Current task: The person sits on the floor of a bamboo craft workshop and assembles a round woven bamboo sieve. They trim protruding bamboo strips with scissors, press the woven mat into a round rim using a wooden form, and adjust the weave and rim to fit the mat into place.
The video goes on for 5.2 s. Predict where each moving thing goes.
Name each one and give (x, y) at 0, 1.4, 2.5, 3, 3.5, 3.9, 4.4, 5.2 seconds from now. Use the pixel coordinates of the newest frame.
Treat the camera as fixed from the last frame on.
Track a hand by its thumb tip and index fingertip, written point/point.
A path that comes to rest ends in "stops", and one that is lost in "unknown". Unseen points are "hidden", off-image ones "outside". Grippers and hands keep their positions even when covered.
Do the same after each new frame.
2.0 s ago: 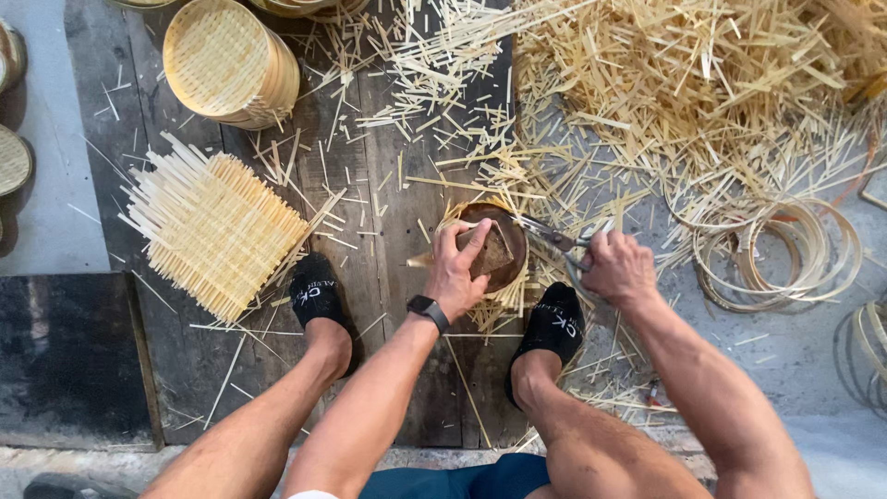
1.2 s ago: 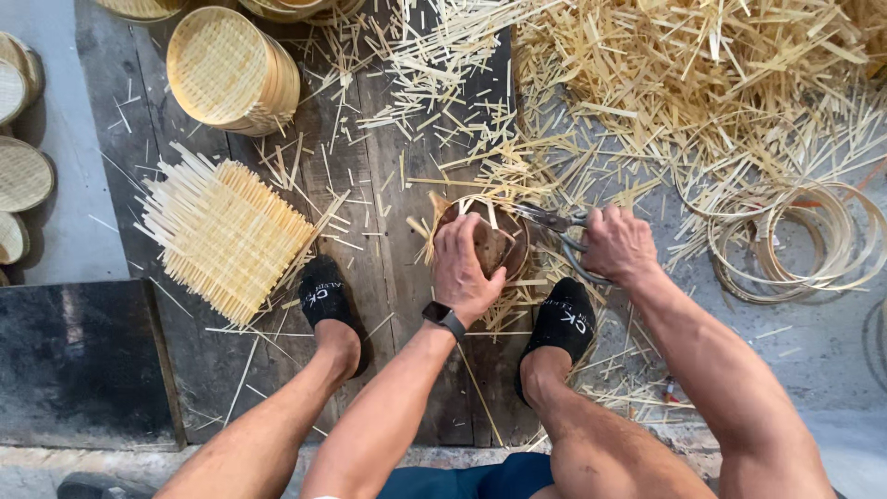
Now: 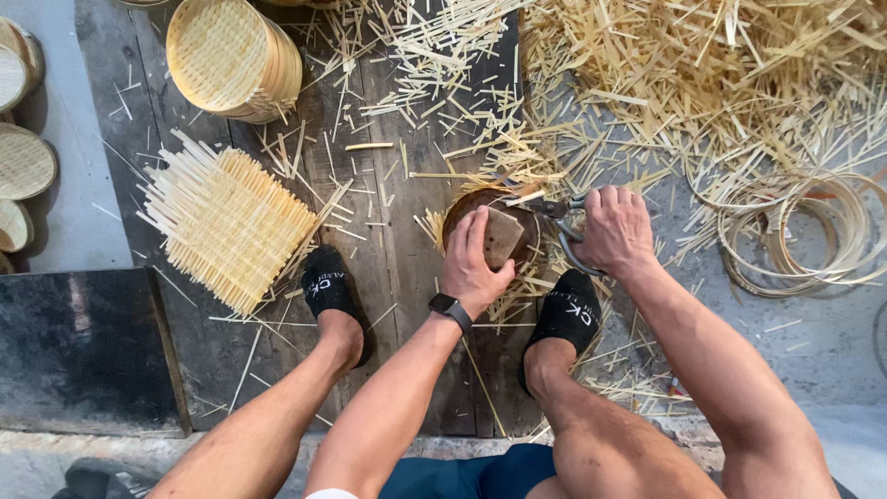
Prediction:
large metal scissors: (554, 211) (548, 210) (617, 182) stops
round dark wooden form: (493, 236) (485, 238) (482, 239) (492, 256) (489, 246) (492, 242) (494, 231) (511, 256)
left hand: (509, 260)/(480, 204) (502, 260)/(468, 200) (481, 229)/(447, 183) (492, 208)/(485, 199) (446, 230)/(443, 228) (454, 232)/(450, 226) (476, 262)/(478, 258) (458, 208)/(467, 207)
right hand: (575, 234)/(600, 206) (571, 230)/(590, 206) (613, 214)/(642, 214) (528, 234)/(535, 233) (530, 254)/(529, 257) (533, 252)/(533, 257) (524, 255)/(518, 259) (539, 246)/(527, 243)

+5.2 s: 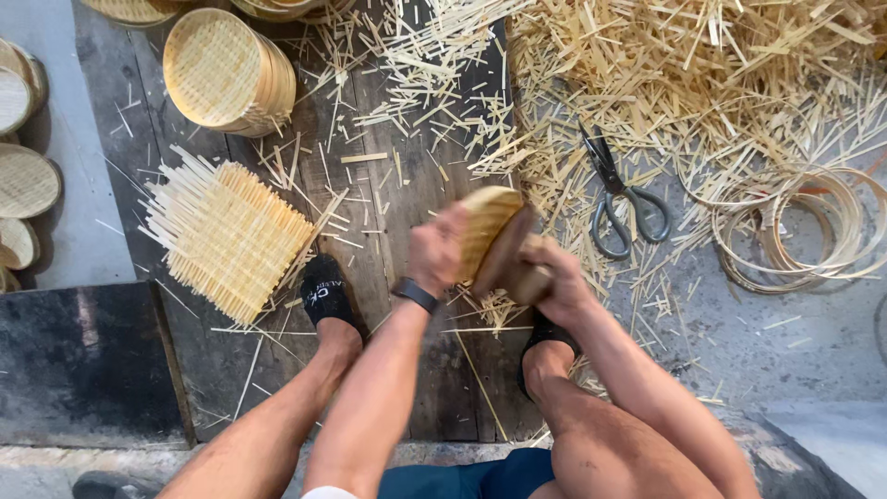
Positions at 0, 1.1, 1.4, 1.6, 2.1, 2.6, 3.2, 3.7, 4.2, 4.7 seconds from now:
round dark wooden form: (510, 259) (559, 288) (562, 299) (563, 302) (549, 283) (496, 227) (494, 225) hidden hidden hidden
round woven bamboo sieve: (480, 230) (222, 68) (224, 68) (226, 68) (208, 70) stops
woven bamboo mat: (236, 238) (236, 238) (236, 238) (236, 238) (236, 238) (236, 238) (145, 202) (467, 237) (458, 243) (461, 255)
left hand: (456, 214)/(465, 212) (292, 126)/(295, 114) (290, 117)/(290, 106) (292, 121)/(294, 109) (470, 215)/(474, 210) (418, 226)/(400, 199) (175, 233)/(166, 223) (480, 301)/(474, 271) (414, 248)/(402, 234) (355, 240)/(312, 223)
right hand: (538, 249)/(526, 246) (588, 288)/(567, 287) (589, 299)/(571, 277) (590, 300)/(571, 279) (582, 282)/(560, 260) (545, 240)/(541, 243) (567, 239)/(557, 242) (529, 235)/(530, 224) (511, 248)/(516, 237) (718, 212)/(724, 196)

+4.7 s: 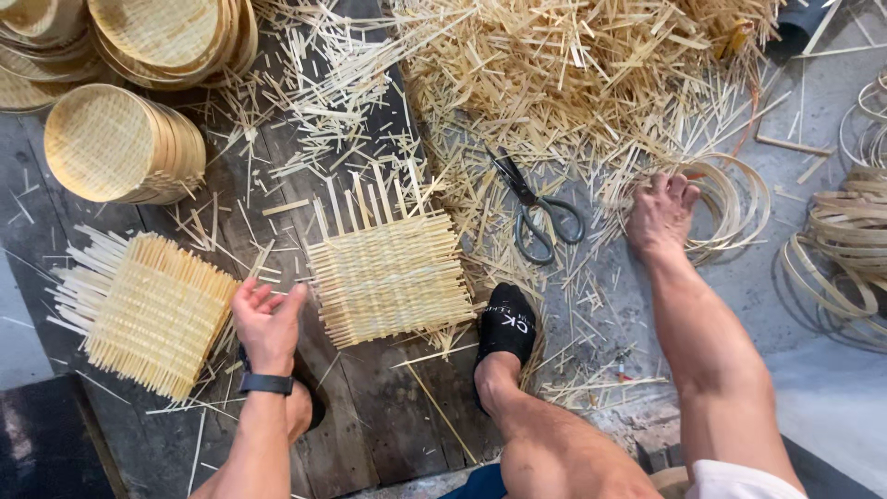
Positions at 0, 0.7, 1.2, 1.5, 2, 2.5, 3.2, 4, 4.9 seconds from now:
thin bamboo rim hoop: (715, 202) (469, 300) (462, 312) (459, 274) (405, 226) (431, 270) (412, 262) (423, 244) (434, 242)
left hand: (301, 289)/(253, 279) (422, 246)/(441, 233) (343, 200)/(379, 259) (373, 201)/(396, 235) (303, 208)/(324, 215) (358, 202)/(355, 235) (344, 208)/(361, 228) (378, 250)/(369, 241) (387, 247)/(378, 242)
right hand: (637, 204)/(639, 190) (455, 259)/(456, 231) (394, 261)/(390, 252) (404, 224)/(413, 197) (488, 157)/(474, 199) (456, 185)/(486, 222) (466, 209)/(458, 213) (464, 225)/(470, 216) (477, 218)/(481, 210)

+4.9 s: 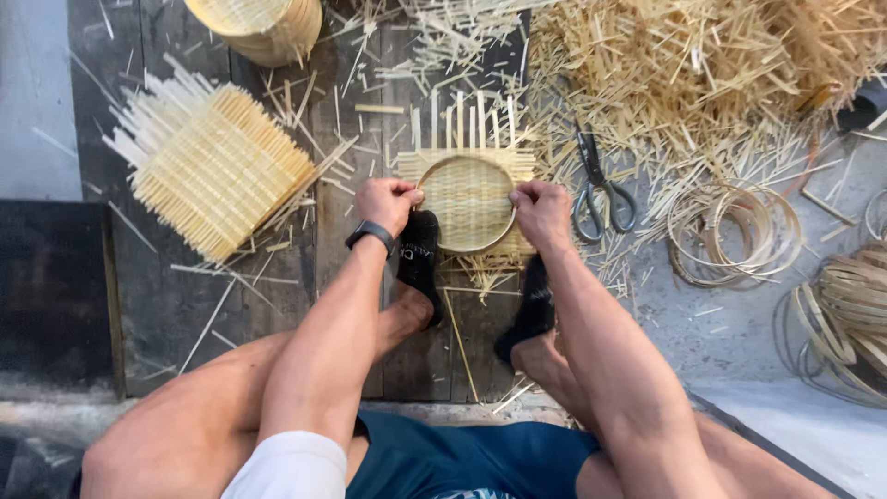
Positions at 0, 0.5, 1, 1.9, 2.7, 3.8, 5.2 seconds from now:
large metal scissors: (596, 180) (596, 180) (596, 180) (596, 180) (578, 208) (533, 232) (516, 206)
woven bamboo mat: (467, 202) (467, 202) (482, 196) (466, 195) (469, 210) (470, 207) (481, 216)
thin bamboo rim hoop: (466, 204) (466, 207) (479, 214) (462, 199) (455, 220) (460, 217) (467, 228)
left hand: (418, 195)/(411, 189) (419, 197)/(410, 194) (467, 171)/(468, 172) (458, 181)/(458, 146) (478, 236)/(459, 178) (454, 249)/(476, 195) (478, 257)/(468, 197)
right hand: (514, 193)/(520, 188) (503, 200)/(509, 177) (443, 276)/(444, 219) (601, 161)/(602, 154) (574, 246)/(592, 224) (528, 263)/(560, 248) (536, 235)/(555, 215)

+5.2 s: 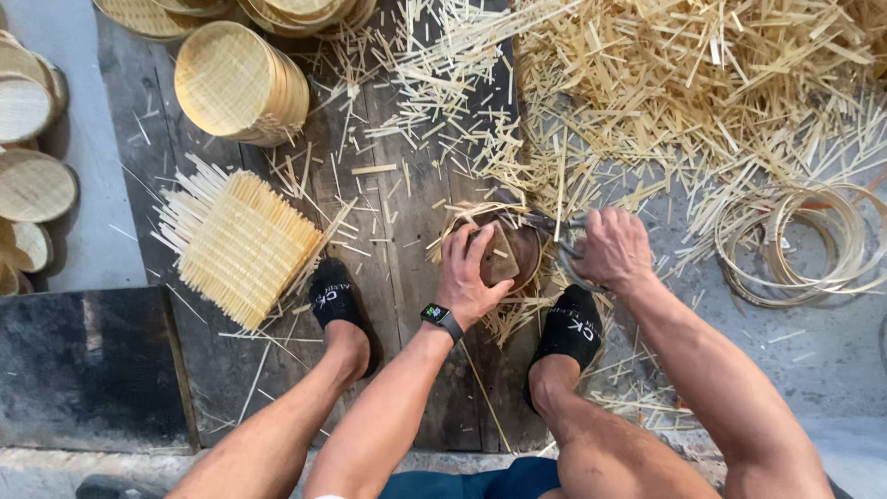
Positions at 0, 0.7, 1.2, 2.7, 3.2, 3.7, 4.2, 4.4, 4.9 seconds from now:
large metal scissors: (547, 225) (553, 228) (547, 233) (541, 225) (552, 220) (620, 200) (627, 198) stops
round dark wooden form: (498, 252) (489, 250) (488, 250) (488, 251) (490, 252) (482, 261) (496, 271) stops
left hand: (510, 283)/(491, 224) (492, 279)/(505, 236) (517, 272)/(491, 224) (499, 283)/(512, 241) (480, 286)/(517, 260) (457, 218)/(447, 202) (495, 223)/(488, 218) (491, 207)/(483, 212) (456, 249)/(452, 245)
right hand: (576, 249)/(596, 225) (572, 250)/(603, 223) (567, 255)/(597, 230) (569, 242)/(595, 223) (578, 246)/(605, 227) (620, 240)/(657, 224) (529, 254)/(534, 253) (530, 252)/(537, 251) (533, 268)/(534, 273)

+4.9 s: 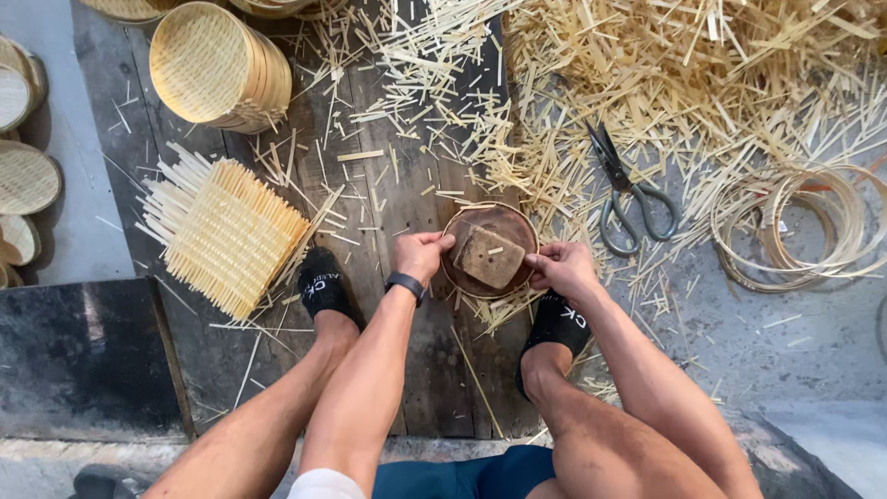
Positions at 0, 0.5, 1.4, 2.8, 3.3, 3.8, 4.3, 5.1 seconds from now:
round dark wooden form: (489, 252) (500, 236) (551, 266) (577, 277) (524, 228) (499, 219) (499, 219) hidden
woven bamboo mat: (489, 249) (499, 235) (435, 233) (226, 62) (205, 61) stops
thin bamboo rim hoop: (489, 249) (499, 235) (435, 233) (226, 62) (205, 61) stops
woven bamboo mat: (233, 236) (233, 236) (233, 236) (233, 236) (233, 236) (233, 236) (193, 163) (480, 231)
left hand: (451, 237)/(447, 233) (474, 268)/(479, 263) (394, 201)/(403, 219) (287, 114)/(289, 102) (486, 219)/(497, 217) (320, 238)/(284, 212) (265, 194)/(270, 198) (431, 240)/(425, 229)
right hand: (528, 255)/(530, 261) (527, 259)/(522, 262) (588, 270)/(556, 247) (617, 272)/(583, 273) (571, 222)/(544, 216) (572, 247)/(561, 252) (579, 227)/(561, 228) (531, 229)/(530, 211)

